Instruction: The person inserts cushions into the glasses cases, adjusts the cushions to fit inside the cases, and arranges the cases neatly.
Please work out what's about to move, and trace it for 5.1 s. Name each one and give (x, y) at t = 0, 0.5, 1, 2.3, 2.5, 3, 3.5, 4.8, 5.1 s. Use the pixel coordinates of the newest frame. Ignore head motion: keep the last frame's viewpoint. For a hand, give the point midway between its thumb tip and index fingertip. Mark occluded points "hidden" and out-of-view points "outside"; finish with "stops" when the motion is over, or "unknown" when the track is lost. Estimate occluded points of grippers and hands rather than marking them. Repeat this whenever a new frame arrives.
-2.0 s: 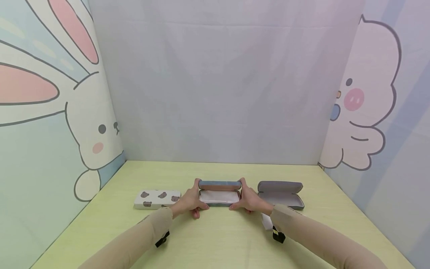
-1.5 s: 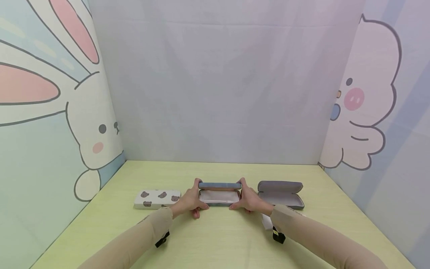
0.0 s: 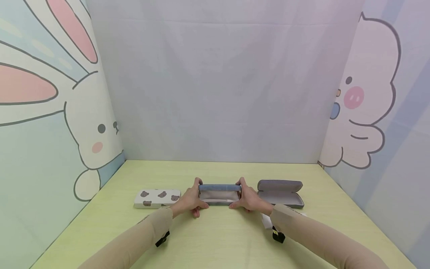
white folded tissue cushion: (267, 221) (267, 221) (267, 221) (267, 221) (267, 221) (267, 221) (289, 220) (291, 219) (289, 213)
left hand: (205, 198) (205, 198) (207, 192) (266, 220) (266, 222) (269, 223) (270, 224) (272, 223) (272, 219)
right hand: (233, 198) (233, 199) (239, 191) (313, 220) (314, 223) (311, 223) (308, 222) (311, 222) (310, 218)

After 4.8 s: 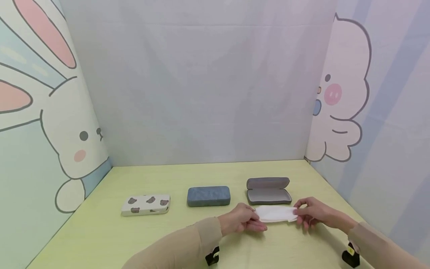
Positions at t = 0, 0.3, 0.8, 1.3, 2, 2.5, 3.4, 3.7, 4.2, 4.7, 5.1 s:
white folded tissue cushion: (276, 214) (274, 209) (272, 200) (269, 194) (269, 193) (269, 195) stops
left hand: (260, 221) (260, 216) (259, 207) (255, 199) (253, 197) (253, 198) (254, 205) (253, 205) (253, 202) (256, 193) (257, 195)
right hand: (297, 216) (296, 213) (294, 203) (289, 198) (289, 196) (288, 197) (287, 198) (289, 198) (289, 198) (285, 191) (284, 195)

